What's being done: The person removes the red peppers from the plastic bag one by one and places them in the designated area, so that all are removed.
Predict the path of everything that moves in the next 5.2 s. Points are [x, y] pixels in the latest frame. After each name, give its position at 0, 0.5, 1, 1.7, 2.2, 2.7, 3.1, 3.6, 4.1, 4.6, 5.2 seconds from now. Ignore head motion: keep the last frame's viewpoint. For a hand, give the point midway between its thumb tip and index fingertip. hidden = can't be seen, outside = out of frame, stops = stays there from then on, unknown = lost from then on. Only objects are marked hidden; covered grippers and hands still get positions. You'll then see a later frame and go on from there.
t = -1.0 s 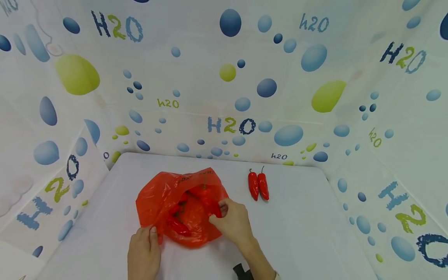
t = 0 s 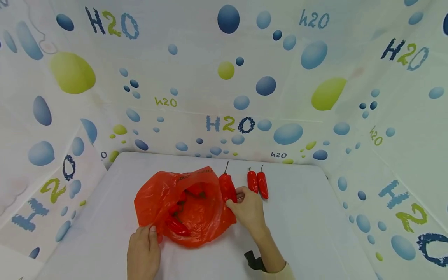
red pepper: [228, 189] [237, 186] [251, 182] [263, 181] [269, 181] [271, 182] [271, 183] [270, 186] stops
left hand: [150, 226] [149, 226] [148, 227] [149, 227] [149, 227] [147, 228] [148, 228] [149, 227] [143, 231] stops
right hand: [225, 197] [234, 192] [248, 188] [260, 186] [265, 187] [269, 186] [268, 187] [269, 189] [269, 190] [267, 188] [259, 177]

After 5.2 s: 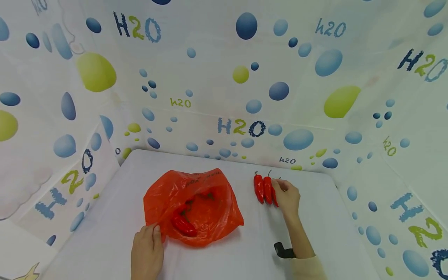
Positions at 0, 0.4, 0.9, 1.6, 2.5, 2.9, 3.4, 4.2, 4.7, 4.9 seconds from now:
red pepper: [184, 226] [184, 226] [184, 226] [184, 226] [184, 226] [184, 226] [185, 224] [196, 210] [206, 203] [210, 201]
right hand: [268, 181] [242, 185] [212, 201] [187, 220] [179, 230] [182, 231] [180, 230] [192, 210] [210, 206] [214, 204]

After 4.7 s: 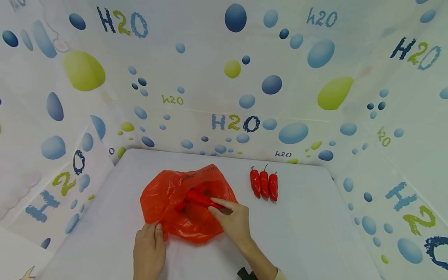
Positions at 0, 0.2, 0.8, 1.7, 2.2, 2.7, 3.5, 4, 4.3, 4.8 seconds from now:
red pepper: [201, 200] [205, 198] [218, 190] [238, 187] [253, 179] [274, 172] [283, 175] [285, 179] [285, 182] [283, 184]
right hand: [204, 203] [209, 201] [223, 196] [243, 193] [258, 187] [275, 180] [282, 179] [283, 183] [283, 186] [280, 188]

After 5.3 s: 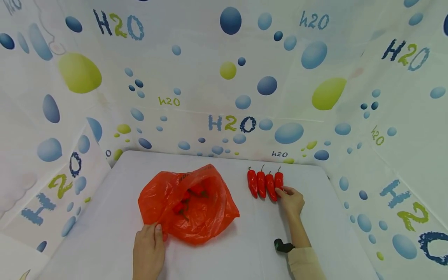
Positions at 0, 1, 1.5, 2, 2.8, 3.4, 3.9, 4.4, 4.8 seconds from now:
right hand: [275, 188] [251, 177] [222, 183] [196, 196] [195, 199] [204, 198] [205, 195] stops

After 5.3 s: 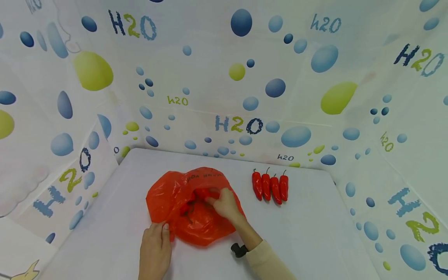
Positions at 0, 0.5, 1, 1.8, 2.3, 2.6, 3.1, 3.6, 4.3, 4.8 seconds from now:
red pepper: [206, 194] [201, 196] [203, 197] [213, 201] [228, 202] [242, 199] [265, 200] [276, 203] [284, 207] [288, 210]
right hand: [201, 194] [192, 197] [200, 199] [216, 206] [229, 209] [243, 207] [264, 208] [274, 210] [282, 212] [286, 216]

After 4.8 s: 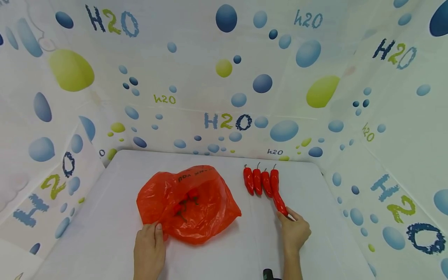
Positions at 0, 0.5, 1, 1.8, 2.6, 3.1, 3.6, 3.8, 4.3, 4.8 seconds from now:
right hand: [278, 209] [279, 213] [278, 214] [270, 200] [221, 187] [200, 187] [189, 188] stops

